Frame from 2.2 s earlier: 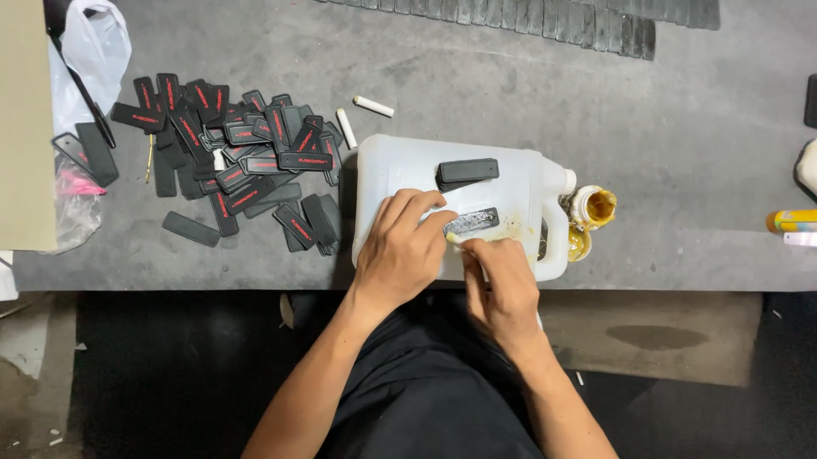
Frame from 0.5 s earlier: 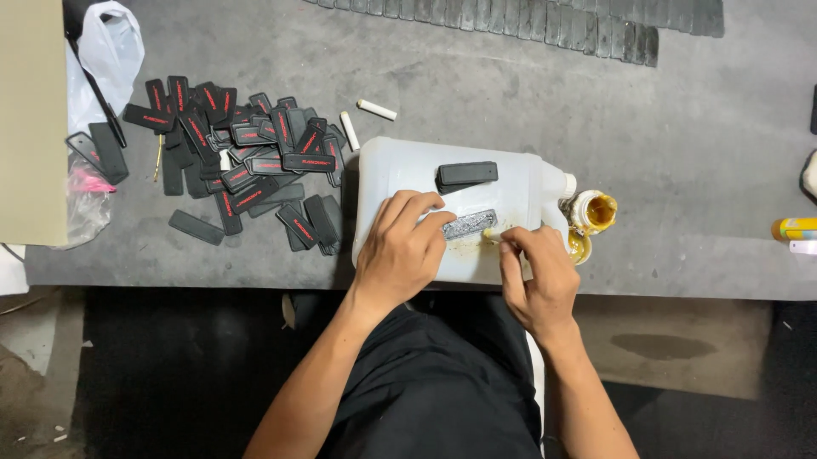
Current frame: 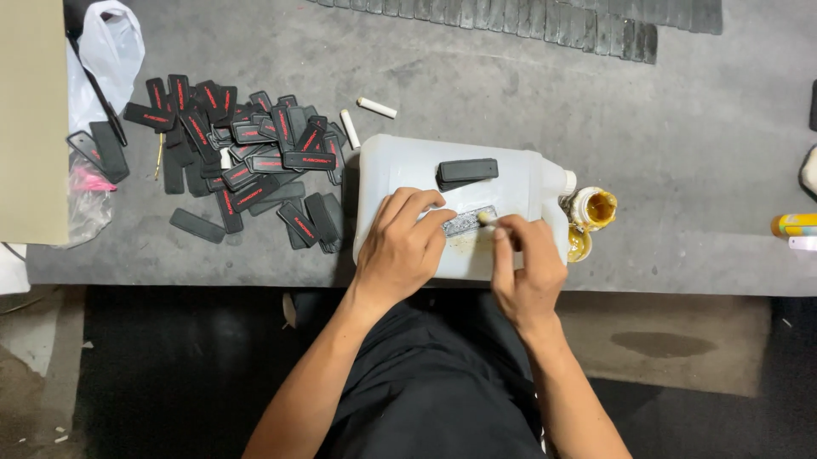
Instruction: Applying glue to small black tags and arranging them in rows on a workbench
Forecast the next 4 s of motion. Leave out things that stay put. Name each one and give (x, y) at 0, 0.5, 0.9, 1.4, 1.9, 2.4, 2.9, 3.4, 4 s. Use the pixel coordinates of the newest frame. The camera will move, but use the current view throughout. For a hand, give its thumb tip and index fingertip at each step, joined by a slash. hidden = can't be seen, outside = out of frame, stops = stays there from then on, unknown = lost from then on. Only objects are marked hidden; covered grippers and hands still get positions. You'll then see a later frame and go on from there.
white glue applicator stick: (492, 221) (482, 225) (500, 226) (559, 260) (597, 235) stops
small black tag: (470, 221) (464, 223) (467, 223) (478, 225) (490, 225) (494, 229) (500, 235) (536, 252) (611, 229)
left hand: (430, 219)/(450, 218) (430, 221)/(447, 219) (431, 220)/(449, 219) (435, 221)/(454, 218) (438, 220)/(459, 218) (455, 233)/(466, 225) (460, 229)/(471, 228) (499, 260)/(510, 253) (588, 243)/(599, 242)
right hand: (497, 229)/(496, 224) (498, 228)/(494, 222) (508, 239)/(506, 232) (558, 267)/(566, 276) (596, 242)/(605, 239) (574, 268)/(572, 261) (485, 272)/(467, 257) (525, 260)/(511, 265) (581, 236)/(569, 245)

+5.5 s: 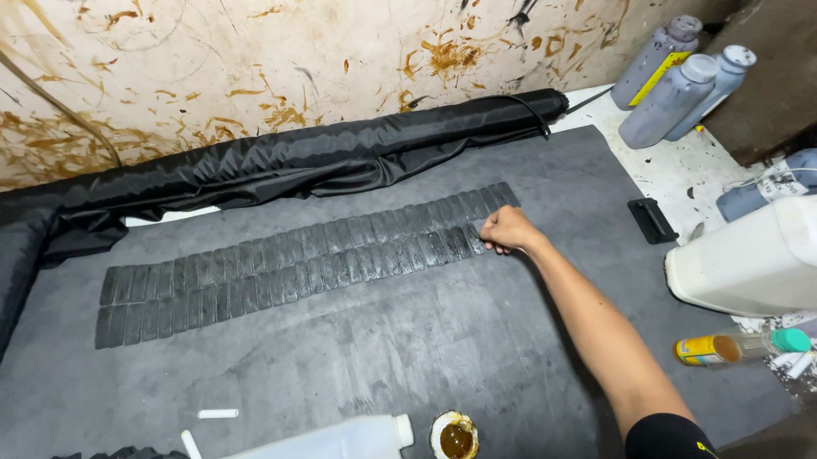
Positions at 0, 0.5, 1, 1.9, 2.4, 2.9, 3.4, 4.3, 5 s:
right hand: (482, 236)/(484, 241) (481, 232)/(480, 235) (497, 232)/(496, 236) outside outside/(478, 455) outside outside/(511, 453) (488, 446)/(489, 445) outside

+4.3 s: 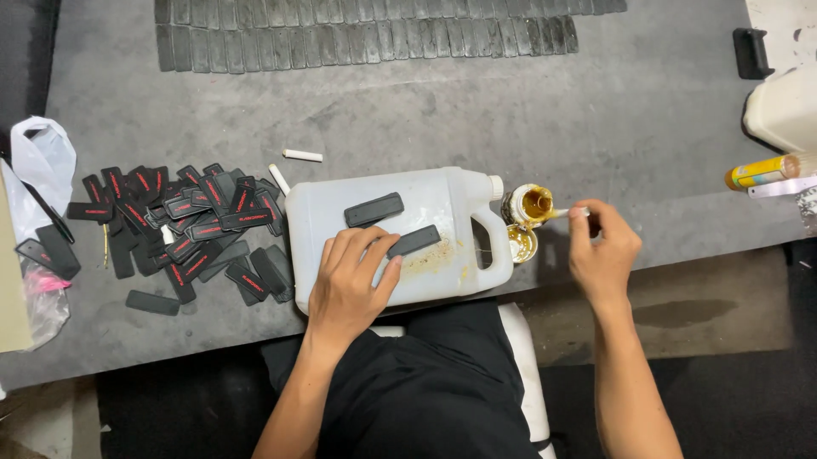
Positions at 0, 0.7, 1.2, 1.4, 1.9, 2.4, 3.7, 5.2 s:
white glue applicator stick: (566, 213) (605, 225) (415, 248) (384, 264) (381, 252) (394, 253) (403, 264) (437, 228)
small black tag: (414, 241) (412, 250) (405, 251) (403, 249) (398, 250) (398, 251) (407, 250) (411, 249)
left hand: (398, 254)/(397, 238) (395, 266)/(394, 249) (365, 250)/(381, 236) (362, 248)/(377, 238) (349, 248)/(369, 238) stops
right hand: (575, 208)/(576, 207) (651, 230)/(644, 226) (429, 249)/(427, 244) (400, 265)/(399, 263) (406, 251)/(402, 250) (419, 253)/(416, 252) (423, 266)/(419, 265) (459, 225)/(456, 224)

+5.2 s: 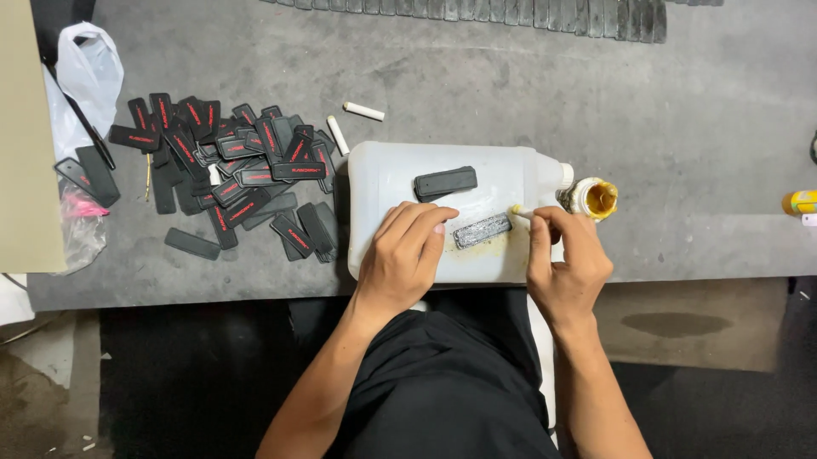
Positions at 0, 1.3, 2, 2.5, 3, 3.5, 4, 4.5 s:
white glue applicator stick: (525, 214) (500, 241) (512, 231) (479, 257) (620, 237) (599, 227) stops
small black tag: (483, 231) (488, 225) (488, 225) (489, 225) (489, 227) (489, 227) (493, 227) (511, 241)
left hand: (437, 220)/(457, 213) (440, 221)/(457, 212) (443, 223)/(458, 214) (445, 222)/(460, 214) (453, 224)/(467, 214) (472, 238)/(475, 221) (485, 247)/(482, 229) (512, 266)/(504, 253)
right hand: (541, 214)/(538, 213) (512, 244)/(507, 244) (521, 240)/(515, 238) (486, 272)/(480, 270) (619, 246)/(633, 244) (597, 238)/(609, 237) (560, 267)/(563, 267) (523, 263)/(506, 259)

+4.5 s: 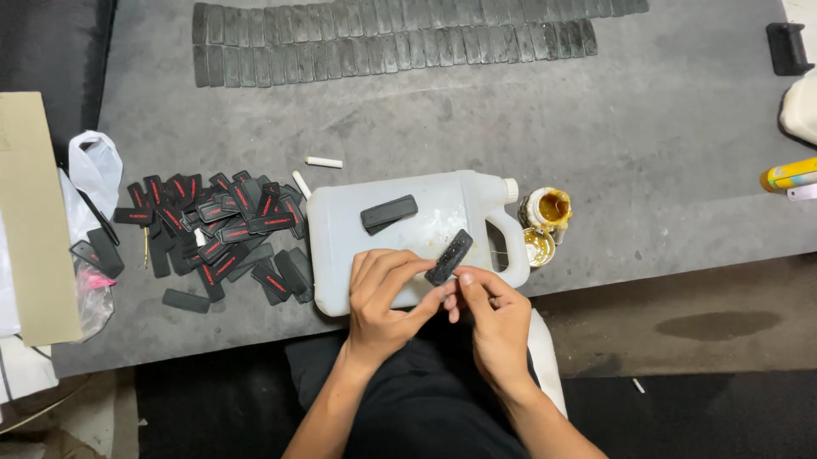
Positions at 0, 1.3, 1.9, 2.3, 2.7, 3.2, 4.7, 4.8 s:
white glue applicator stick: (558, 235) (558, 235) (558, 235) (558, 235) (558, 235) (558, 235) (583, 219) (570, 214)
small black tag: (449, 256) (626, 87) (590, 57) (596, 44) (603, 36) stops
small black tag: (389, 212) (389, 212) (389, 212) (389, 212) (389, 212) (394, 211) (423, 252) (424, 250)
left hand: (444, 278)/(430, 267) (441, 253)/(426, 230) unknown
right hand: (464, 275)/(452, 274) (641, 94)/(633, 96) (604, 54)/(602, 58) (610, 45)/(606, 52) (619, 33)/(617, 44) (614, 135)/(612, 128) (590, 224)/(595, 216) (572, 217)/(575, 210)

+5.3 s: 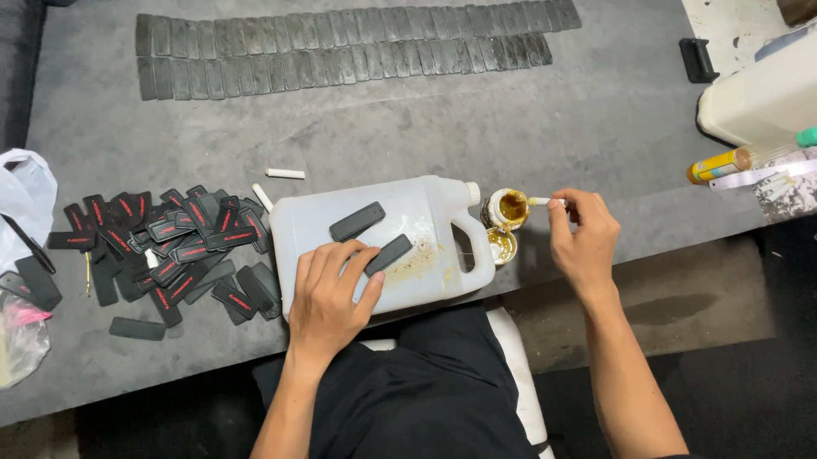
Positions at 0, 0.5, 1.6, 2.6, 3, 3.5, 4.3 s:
white glue applicator stick: (545, 201) (568, 214) (369, 270) (395, 238) (401, 238) (387, 268) (366, 282)
small black tag: (388, 255) (386, 254) (371, 258) stops
left hand: (382, 270)/(376, 252) (377, 269)/(370, 251) (325, 256)/(340, 238) stops
right hand: (555, 200)/(554, 199) (576, 219)/(576, 209) (376, 274)/(374, 268) (408, 235)/(403, 232) (415, 236)/(409, 234) (401, 270)/(395, 268) (381, 285)/(374, 286)

